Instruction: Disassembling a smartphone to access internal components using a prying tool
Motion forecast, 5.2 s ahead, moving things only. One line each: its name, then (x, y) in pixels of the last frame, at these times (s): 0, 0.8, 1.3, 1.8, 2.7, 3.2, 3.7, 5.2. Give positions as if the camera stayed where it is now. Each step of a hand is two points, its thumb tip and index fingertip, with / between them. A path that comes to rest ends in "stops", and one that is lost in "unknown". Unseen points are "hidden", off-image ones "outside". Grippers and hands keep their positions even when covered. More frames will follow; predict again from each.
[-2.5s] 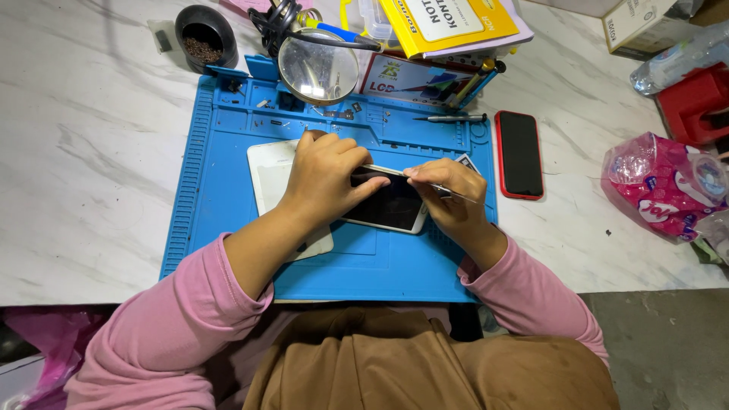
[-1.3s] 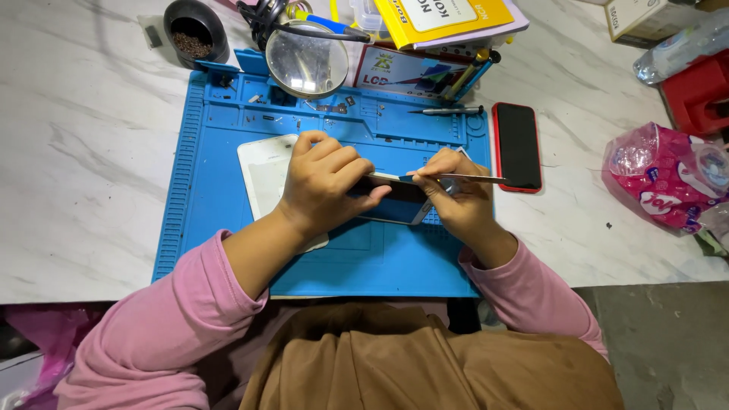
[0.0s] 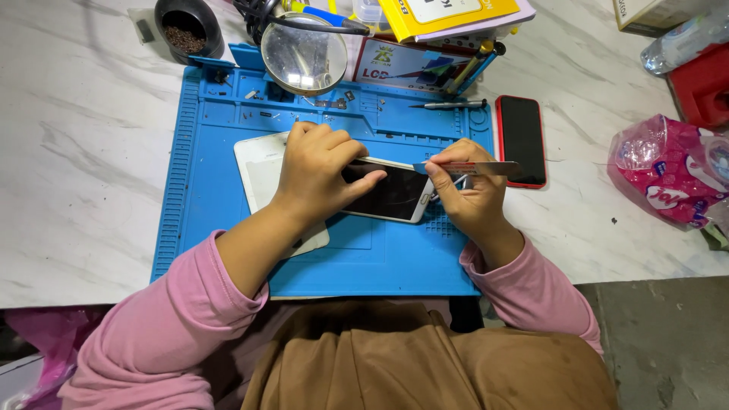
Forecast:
white smartphone: (371, 188) (372, 187) (382, 183) (387, 164) (390, 191) (391, 199) (391, 203) (394, 208)
flat metal prying tool: (467, 169) (486, 150) (468, 166) (467, 169) (490, 192) (490, 223) (474, 241) (522, 213)
left hand: (382, 168)/(361, 159) (373, 176)/(364, 154) (365, 151)/(358, 124) (325, 119)/(357, 97) (385, 181)/(370, 196) (384, 187)/(384, 179) (394, 194)/(387, 191) (394, 215)/(387, 208)
right hand: (426, 163)/(433, 164) (449, 142)/(452, 146) (427, 157)/(430, 157) (426, 149)/(428, 150) (451, 172)/(458, 168) (449, 191)/(458, 197) (439, 203)/(445, 208) (453, 200)/(456, 208)

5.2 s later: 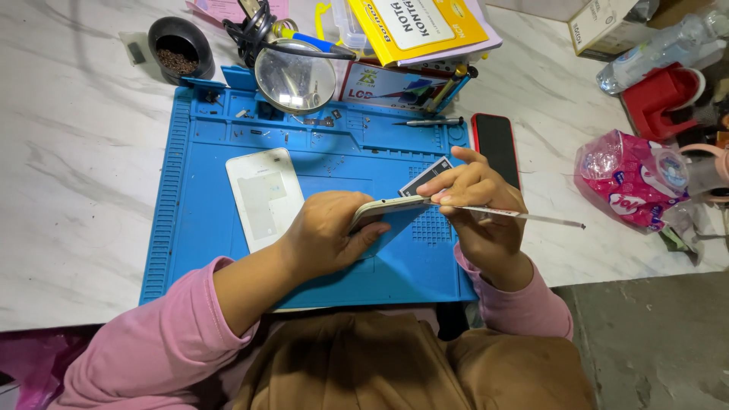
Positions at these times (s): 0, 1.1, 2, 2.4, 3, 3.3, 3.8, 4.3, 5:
white smartphone: (385, 213) (386, 237) (318, 220) (320, 228) (315, 214) (299, 200) (292, 197) (283, 196) (285, 196)
flat metal prying tool: (501, 213) (505, 238) (478, 219) (420, 243) (416, 239) (400, 255) (396, 267) (392, 266) (389, 267)
left hand: (386, 219)/(378, 214) (386, 247)/(377, 237) (326, 158)/(342, 185) (349, 162)/(350, 202) (300, 131)/(332, 173) (260, 124)/(305, 155) (255, 119)/(302, 151) (247, 118)/(296, 151) (247, 117)/(321, 134)
right hand: (439, 204)/(442, 210) (442, 238)/(446, 244) (415, 203)/(419, 200) (374, 223)/(378, 219) (364, 218)/(370, 219) (357, 234)/(367, 237) (355, 245)/(356, 248) stops

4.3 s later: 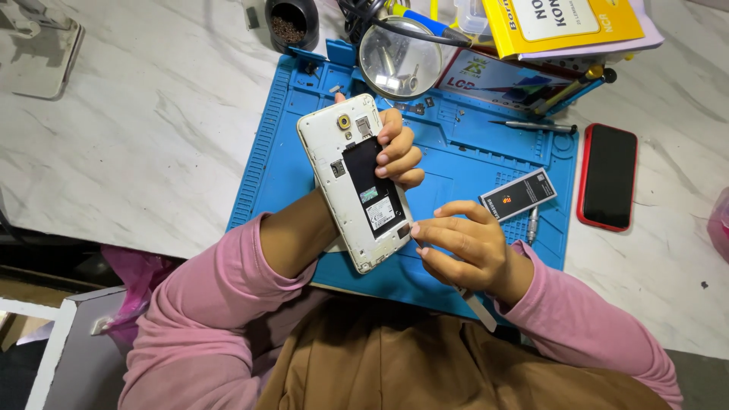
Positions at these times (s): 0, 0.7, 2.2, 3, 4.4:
white smartphone: (358, 182) (360, 183) (412, 166) (381, 145) (391, 136)
flat metal prying tool: (456, 281) (452, 281) (454, 235) (431, 278) (408, 216)
left hand: (339, 97)/(381, 139) (340, 97)/(410, 125) (349, 219)/(411, 90) (294, 80)/(425, 93) (320, 78)/(433, 98)
right hand: (420, 248)/(421, 256) (417, 244)/(418, 252) (423, 228)/(436, 206) (402, 283)/(402, 287) (388, 243)/(375, 214)

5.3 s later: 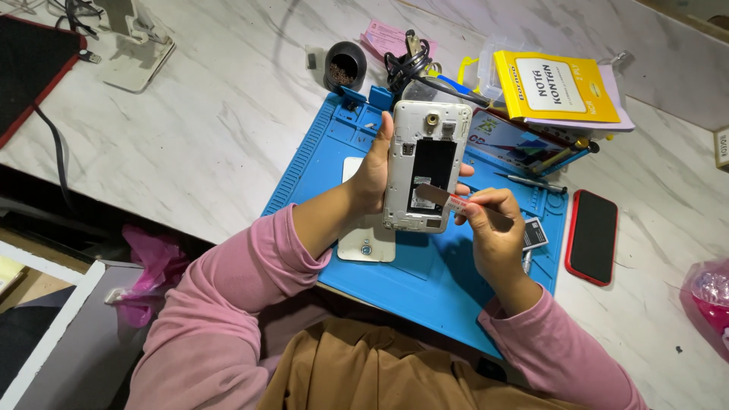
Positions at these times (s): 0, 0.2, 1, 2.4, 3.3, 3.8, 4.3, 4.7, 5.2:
white smartphone: (426, 167) (430, 173) (426, 172) (436, 201) (431, 185) (432, 181) (425, 176) (434, 181) (437, 188)
flat metal prying tool: (461, 206) (458, 209) (448, 224) (465, 227) (459, 216) (457, 229) (458, 239) (457, 219) (455, 221)
left hand: (378, 113)/(461, 147) (389, 121)/(465, 157) (380, 119)/(461, 154) (413, 144)/(473, 177) (397, 138)/(462, 161) (389, 142)/(465, 163) (382, 143)/(452, 151) (403, 204)/(435, 131) (417, 239)/(445, 149)
right hand: (471, 205)/(473, 203) (463, 209)/(468, 208) (447, 233)/(450, 224) (468, 226)/(472, 229) (461, 214)/(466, 217) (453, 229)/(453, 229) (450, 238)/(451, 231) (447, 226)/(450, 219) (445, 228)/(443, 222)

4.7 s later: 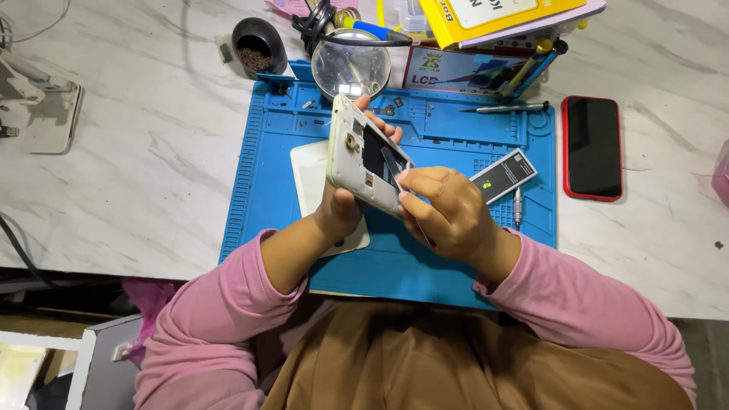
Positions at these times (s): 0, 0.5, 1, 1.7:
white smartphone: (369, 159) (371, 169) (374, 168) (378, 189)
flat metal prying tool: (407, 195) (405, 197) (407, 197) (425, 214)
left hand: (333, 203)/(360, 99) (360, 235)/(373, 118) (373, 235)/(376, 121) (398, 232)/(389, 145)
right hand: (397, 205)/(399, 197) (396, 209)/(393, 202) (396, 203)/(394, 197) (404, 192)/(406, 182)

